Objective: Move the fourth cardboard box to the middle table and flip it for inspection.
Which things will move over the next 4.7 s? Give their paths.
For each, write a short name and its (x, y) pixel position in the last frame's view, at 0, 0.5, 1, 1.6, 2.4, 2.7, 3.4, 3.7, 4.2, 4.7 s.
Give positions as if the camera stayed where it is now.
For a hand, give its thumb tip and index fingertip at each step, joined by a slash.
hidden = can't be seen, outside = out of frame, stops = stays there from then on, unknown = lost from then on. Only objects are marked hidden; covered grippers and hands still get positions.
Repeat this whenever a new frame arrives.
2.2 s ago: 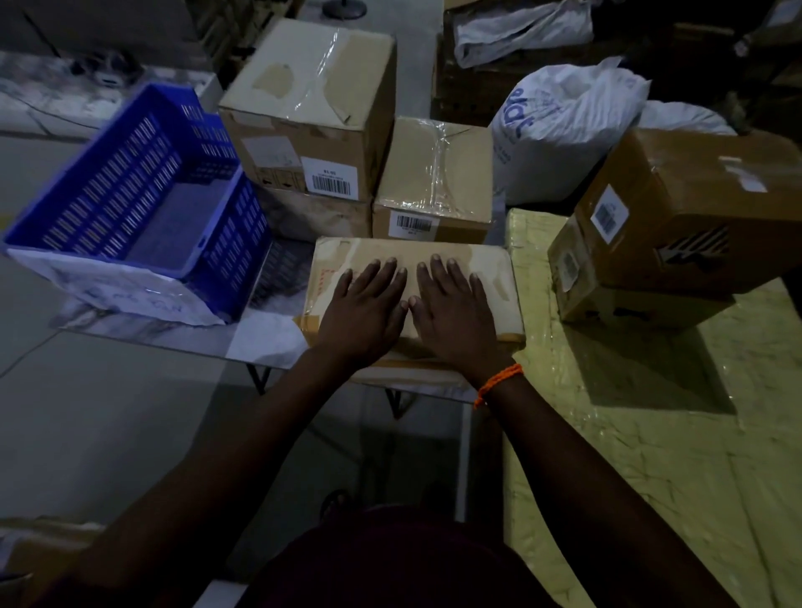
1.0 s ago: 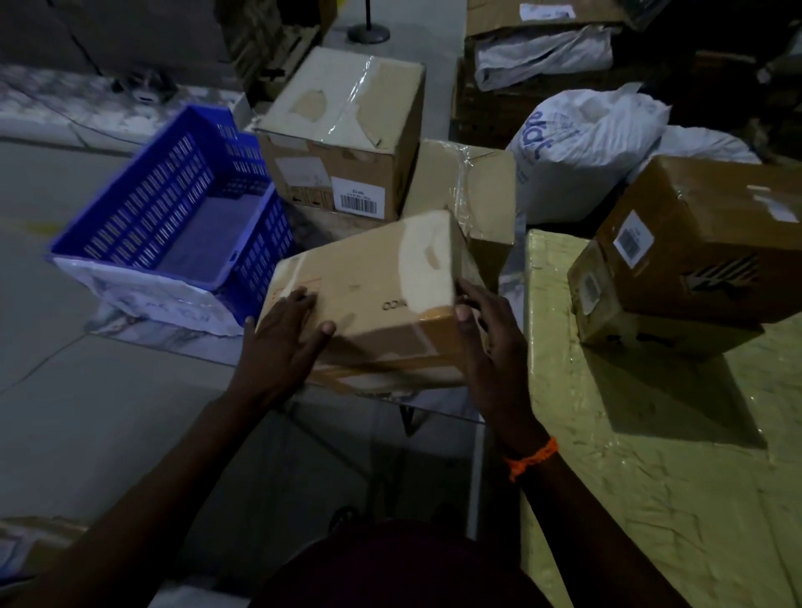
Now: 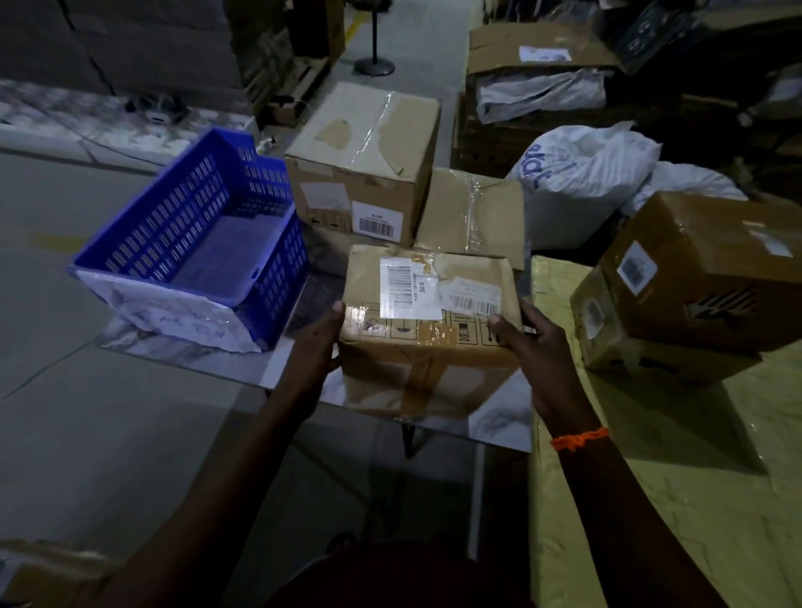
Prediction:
worn light tan cardboard box: (429, 326) (435, 323) (434, 320) (437, 318) (424, 361) (428, 368) (428, 376) (436, 369) (468, 323) (468, 341)
left hand: (341, 306)/(362, 308) (421, 305)/(413, 269) (429, 319)/(417, 279) (424, 350)/(418, 314) (345, 318)/(358, 327) (364, 415)/(357, 395) (385, 334)/(383, 327) (385, 332)/(376, 311) (404, 347)/(384, 324) (395, 381)/(382, 346)
right hand: (493, 319)/(498, 301) (455, 303)/(477, 274) (454, 307)/(465, 282) (459, 340)/(461, 319) (509, 334)/(494, 342) (491, 413)/(495, 398) (475, 337)/(474, 331) (493, 344)/(502, 323) (563, 337)/(547, 338) (570, 370)/(548, 369)

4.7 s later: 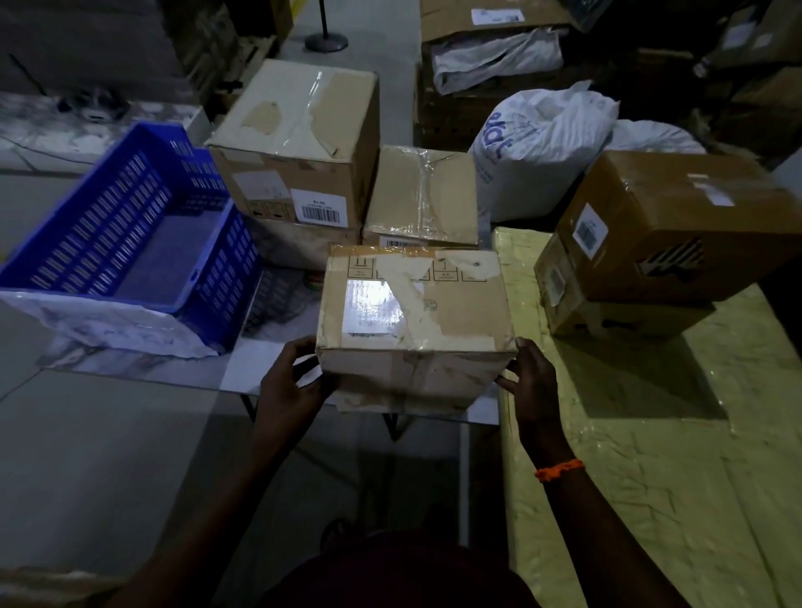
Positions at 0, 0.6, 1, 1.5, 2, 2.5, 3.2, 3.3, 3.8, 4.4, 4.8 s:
worn light tan cardboard box: (415, 323) (415, 319) (416, 322) (415, 322) (413, 323) (399, 375) (399, 371) (406, 369) (462, 256) (446, 151) (440, 145)
left hand: (343, 373)/(326, 339) (401, 325)/(395, 291) (399, 338)/(396, 303) (370, 369)/(378, 324) (340, 374)/(340, 359) (345, 367)/(330, 340) (346, 429)/(331, 389) (349, 424)/(333, 383) (384, 299)/(365, 259) (405, 191)/(389, 115) (401, 179)/(382, 135)
right hand: (519, 342)/(498, 343) (416, 313)/(424, 274) (419, 332)/(425, 298) (442, 372)/(446, 321) (456, 393)/(476, 358) (448, 371)/(462, 340) (449, 432)/(466, 393) (452, 430)/(474, 389) (504, 330)/(538, 297) (489, 150)/(501, 140) (477, 154)/(495, 141)

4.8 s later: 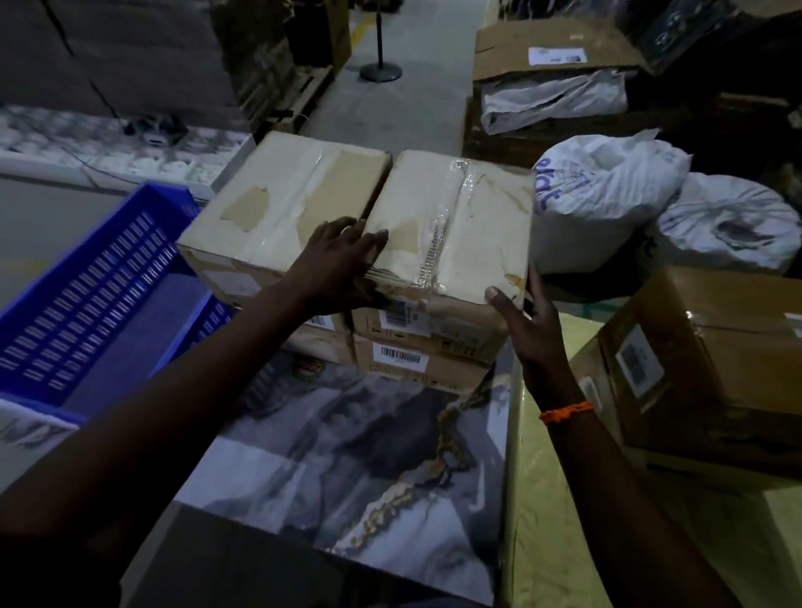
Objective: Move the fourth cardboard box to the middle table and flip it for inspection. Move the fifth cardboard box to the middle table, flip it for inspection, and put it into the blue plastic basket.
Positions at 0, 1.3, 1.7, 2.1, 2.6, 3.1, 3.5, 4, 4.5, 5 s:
brown cardboard box with hazard labels: (721, 374) (721, 374) (778, 378) outside (761, 461) (500, 606) (352, 529) (354, 509) (356, 498) (350, 554)
left hand: (389, 306)/(378, 238) (422, 353)/(430, 321) (628, 432)/(632, 408) (777, 373)/(738, 341) (750, 458)/(715, 419) outside/(395, 589) outside/(229, 602) outside/(236, 558) (274, 478)/(274, 442) (161, 525)/(192, 515)
right hand: (487, 286)/(518, 258) (521, 348)/(557, 323) (695, 398)/(726, 368) outside outside outside outside (425, 598)/(438, 550) (419, 464)/(415, 454) (474, 530)/(455, 494)

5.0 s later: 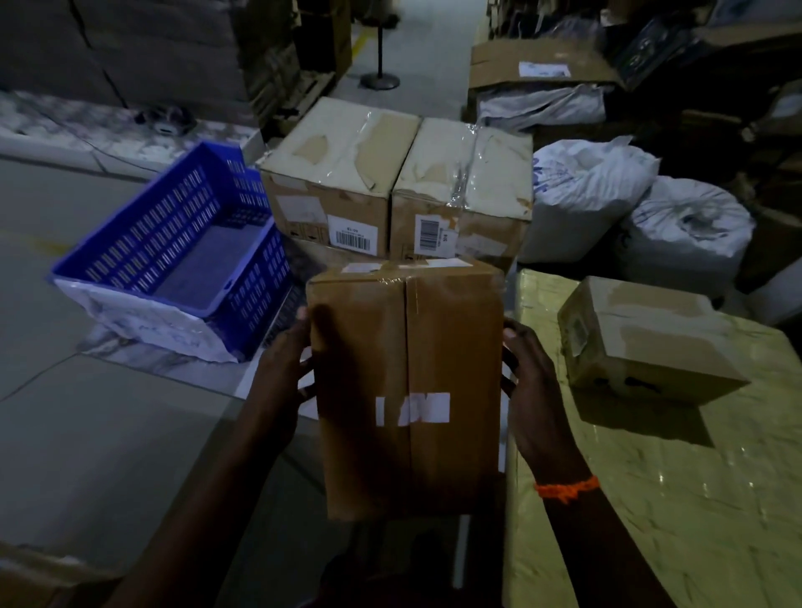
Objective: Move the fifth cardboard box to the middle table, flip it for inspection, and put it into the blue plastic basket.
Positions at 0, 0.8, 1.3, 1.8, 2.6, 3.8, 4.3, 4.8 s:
brown cardboard box with hazard labels: (407, 389) (434, 351) (429, 356) (360, 416) (356, 411) (341, 358) (340, 394) (364, 382)
left hand: (303, 312)/(314, 319) (353, 343)/(349, 336) (372, 276)/(362, 288) (269, 319)/(280, 325) (303, 399)/(299, 379) (255, 327)/(271, 321) (266, 388)/(298, 377) (297, 406)/(308, 393)
right hand: (510, 330)/(494, 316) (524, 369)/(506, 360) (503, 291)/(475, 303) (461, 326)/(446, 351) (438, 410)/(439, 399) (483, 356)/(450, 352) (499, 397)/(485, 378) (304, 384)/(343, 323)

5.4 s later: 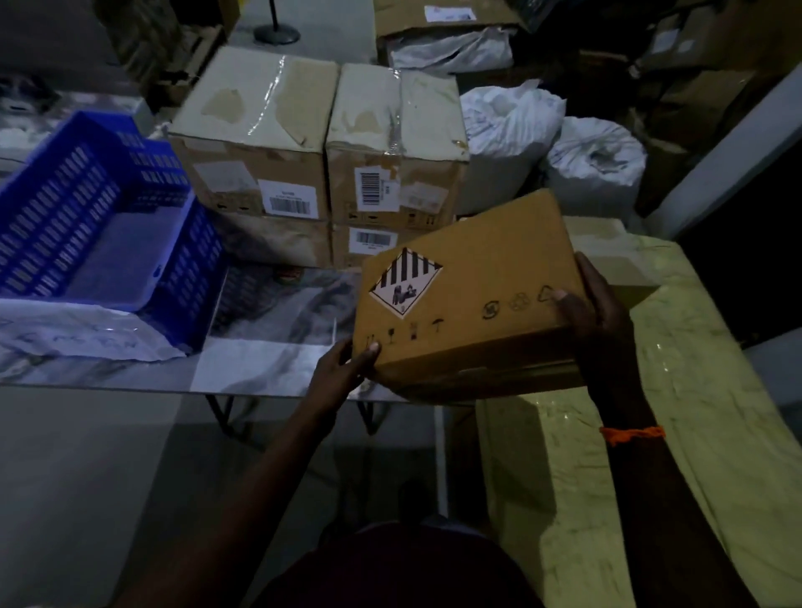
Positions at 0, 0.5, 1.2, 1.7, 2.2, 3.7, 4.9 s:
brown cardboard box with hazard labels: (474, 301) (409, 315) (387, 321) (391, 341) (382, 335) (387, 335) (390, 331)
left hand: (382, 341)/(374, 335) (331, 347)/(309, 322) (309, 299)/(307, 297) (238, 298)/(253, 303) (264, 354)/(275, 366) (285, 380)/(284, 357) (339, 288)/(294, 291)
right hand: (562, 287)/(578, 251) (501, 330)/(511, 299) (457, 276)/(458, 280) (513, 300)/(501, 300) (484, 347)/(482, 332) (486, 350)/(491, 321) (450, 281)/(449, 289)

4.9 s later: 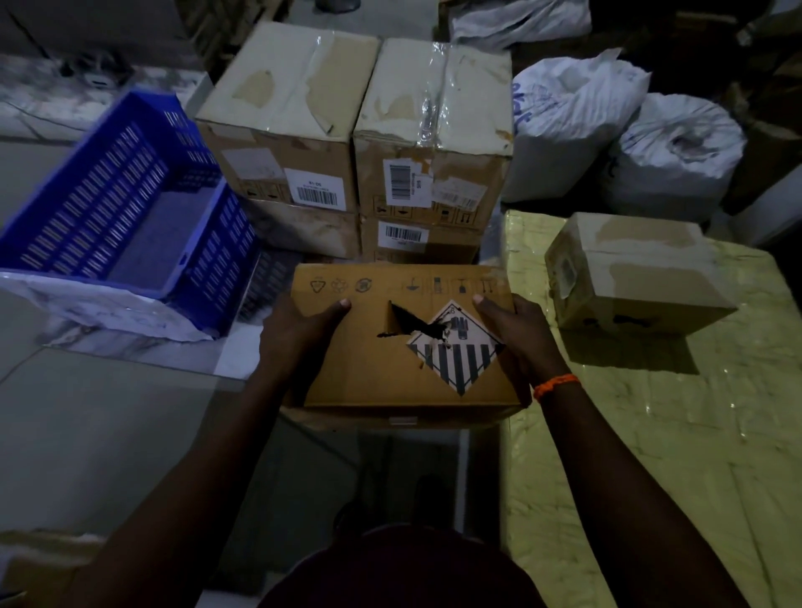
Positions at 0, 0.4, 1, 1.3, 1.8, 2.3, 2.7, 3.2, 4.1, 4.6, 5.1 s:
brown cardboard box with hazard labels: (405, 342) (402, 349) (401, 349) (401, 352) (396, 337) (398, 328) (394, 325) (397, 326) (399, 326) (395, 360) (414, 329)
left hand: (351, 295)/(310, 290) (347, 356)/(297, 305) (313, 358)/(293, 330) (282, 399)/(298, 384) (298, 333)/(273, 294) (310, 287)/(306, 277) (385, 319)/(385, 286) (380, 335)/(376, 297) (331, 393)/(287, 334) (309, 347)/(262, 313) (343, 298)/(321, 275)
right hand: (476, 294)/(476, 300) (476, 342)/(494, 312) (495, 363)/(525, 334) (506, 411)/(510, 383) (487, 312)/(501, 285) (474, 283)/(490, 277) (408, 313)/(420, 276) (419, 334)/(432, 296) (468, 393)/(498, 359) (492, 350)/(522, 315) (491, 303)/(519, 288)

